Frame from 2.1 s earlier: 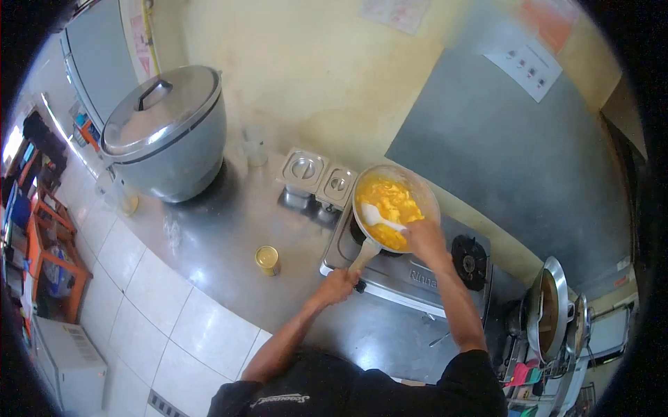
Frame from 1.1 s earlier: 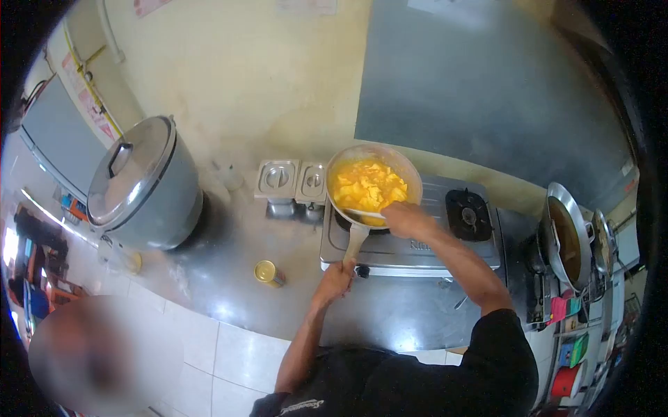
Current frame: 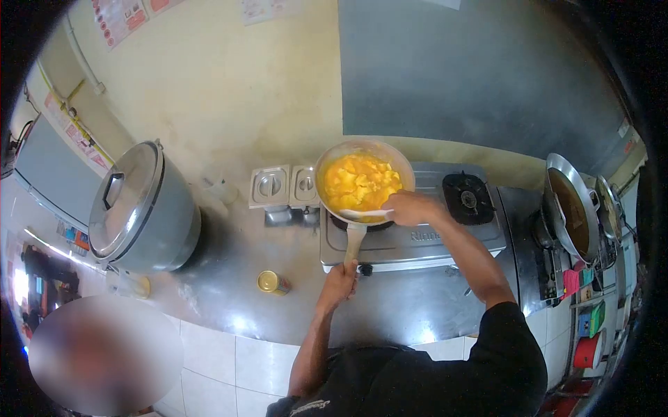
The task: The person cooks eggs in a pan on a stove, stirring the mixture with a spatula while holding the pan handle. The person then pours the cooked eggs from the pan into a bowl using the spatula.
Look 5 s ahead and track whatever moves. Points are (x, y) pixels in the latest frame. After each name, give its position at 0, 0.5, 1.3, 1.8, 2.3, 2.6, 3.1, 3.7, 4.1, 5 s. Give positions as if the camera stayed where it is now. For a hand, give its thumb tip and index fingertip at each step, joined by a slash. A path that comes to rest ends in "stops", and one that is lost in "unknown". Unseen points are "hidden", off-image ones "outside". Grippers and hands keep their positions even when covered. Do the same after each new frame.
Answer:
white spatula: (371, 214) (346, 187) (392, 213) (360, 209) (364, 183) (396, 209) (379, 208) (373, 170) (407, 173) (381, 175)
right hand: (393, 216)/(391, 214) (364, 194)/(364, 193) (417, 212)/(417, 207) (380, 217)/(380, 215) (391, 186)/(393, 183) (419, 205)/(422, 202) (396, 219)/(399, 219) (391, 167)/(391, 166) (422, 175)/(425, 175) (401, 177)/(404, 175)

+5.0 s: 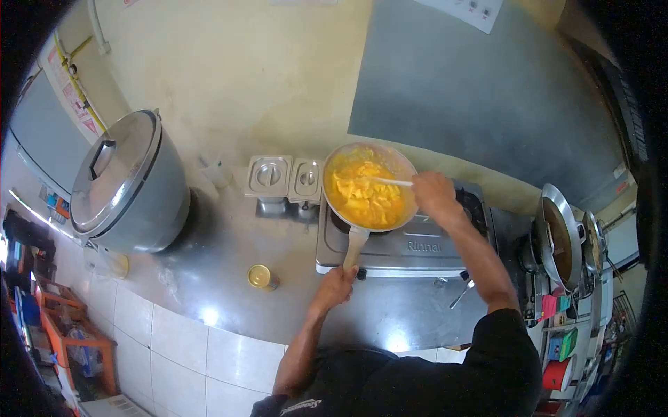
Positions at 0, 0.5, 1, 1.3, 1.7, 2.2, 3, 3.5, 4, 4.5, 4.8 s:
white spatula: (395, 182) (412, 180) (422, 209) (407, 218) (374, 191) (415, 183) (381, 185) (408, 164) (370, 175) (427, 185) (416, 196)
right hand: (415, 188)/(417, 186) (433, 174)/(435, 173) (440, 204)/(445, 207) (423, 216)/(430, 224) (382, 193)/(389, 196) (429, 192)/(433, 192) (407, 196)/(406, 190) (433, 176)/(431, 173) (401, 172)/(395, 169) (447, 187)/(452, 189) (433, 197)/(440, 202)

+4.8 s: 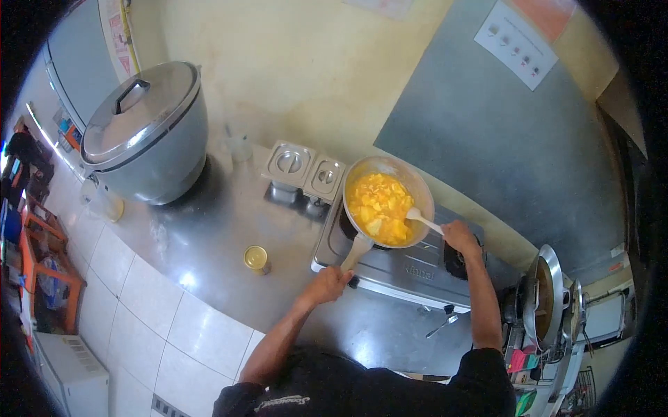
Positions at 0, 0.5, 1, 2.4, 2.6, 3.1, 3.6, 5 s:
beige frying pan: (388, 202) (388, 208) (388, 214) (389, 215) (386, 214) (391, 210) (384, 214) (392, 223)
white spatula: (427, 222) (393, 199) (431, 212) (402, 221) (416, 250) (396, 217) (420, 240) (402, 247)
left hand: (354, 271)/(341, 285) (353, 272)/(341, 289) (355, 272)/(347, 282) (355, 272)/(345, 287) (355, 273)/(344, 288) (349, 280)/(352, 275) (354, 272)/(346, 286) (358, 276)/(351, 286)
right hand: (443, 227)/(447, 233) (413, 211)/(413, 206) (446, 220)/(446, 217) (429, 229)/(432, 227) (435, 252)/(437, 248) (421, 230)/(421, 225) (449, 237)/(449, 233) (425, 248)/(428, 242)

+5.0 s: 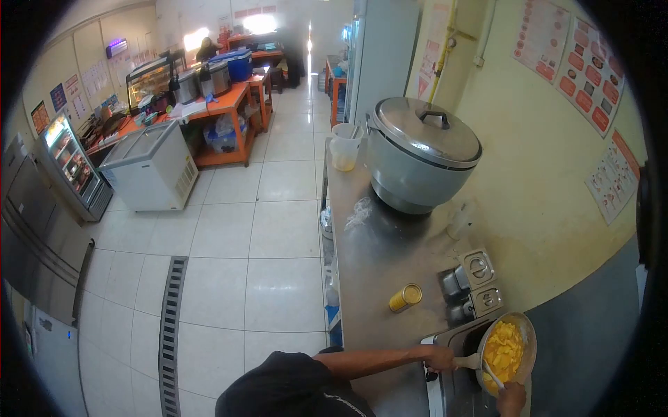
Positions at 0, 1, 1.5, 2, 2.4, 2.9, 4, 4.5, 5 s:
white spatula: (494, 376) (523, 374) (503, 399) (499, 384) (524, 377) (511, 390) (523, 370) (514, 382) (505, 377)
left hand: (455, 368)/(442, 370) (464, 356)/(444, 365) (457, 364)/(440, 370) (457, 366)/(441, 371) (451, 368)/(445, 370) (462, 361)/(444, 366) (462, 354)/(447, 357) stops
right hand: (505, 389)/(508, 388) (524, 400)/(527, 398) (519, 407)/(523, 407) (510, 390)/(511, 393) (532, 395)/(530, 395) (523, 399)/(522, 400) (528, 379)/(529, 380) (536, 391)/(535, 392) (505, 398)/(508, 394)

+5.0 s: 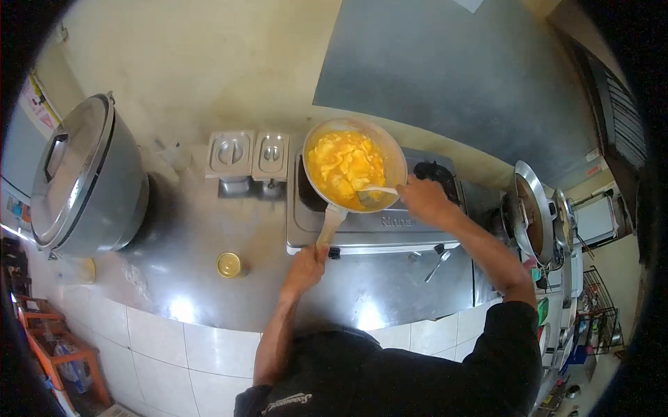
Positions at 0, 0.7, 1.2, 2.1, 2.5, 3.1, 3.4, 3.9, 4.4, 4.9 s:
white spatula: (382, 190) (384, 185) (357, 198) (390, 204) (361, 195) (371, 172) (345, 187) (344, 150) (334, 173) (360, 151)
right hand: (410, 201)/(406, 194) (423, 183)/(421, 182) (385, 212)/(383, 210) (417, 204)/(415, 202) (383, 208)/(381, 208) (408, 184)/(407, 182) (367, 193)/(370, 197) (361, 166)/(360, 167) (356, 182)/(358, 185) (382, 168)/(381, 166)

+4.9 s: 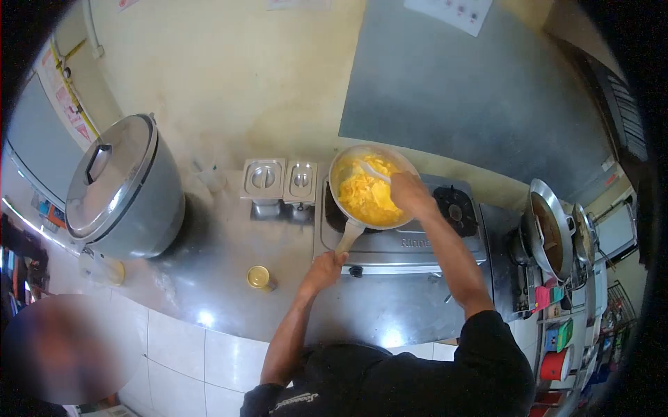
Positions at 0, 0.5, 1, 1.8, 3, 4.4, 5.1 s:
white spatula: (378, 175) (353, 201) (396, 175) (379, 166) (396, 174) (422, 206) (384, 206)
right hand: (397, 190)/(396, 189) (372, 219)/(372, 219) (420, 184)/(422, 182) (401, 166)/(400, 165) (411, 175)/(414, 178) (443, 202)/(448, 205) (394, 205)/(399, 215)

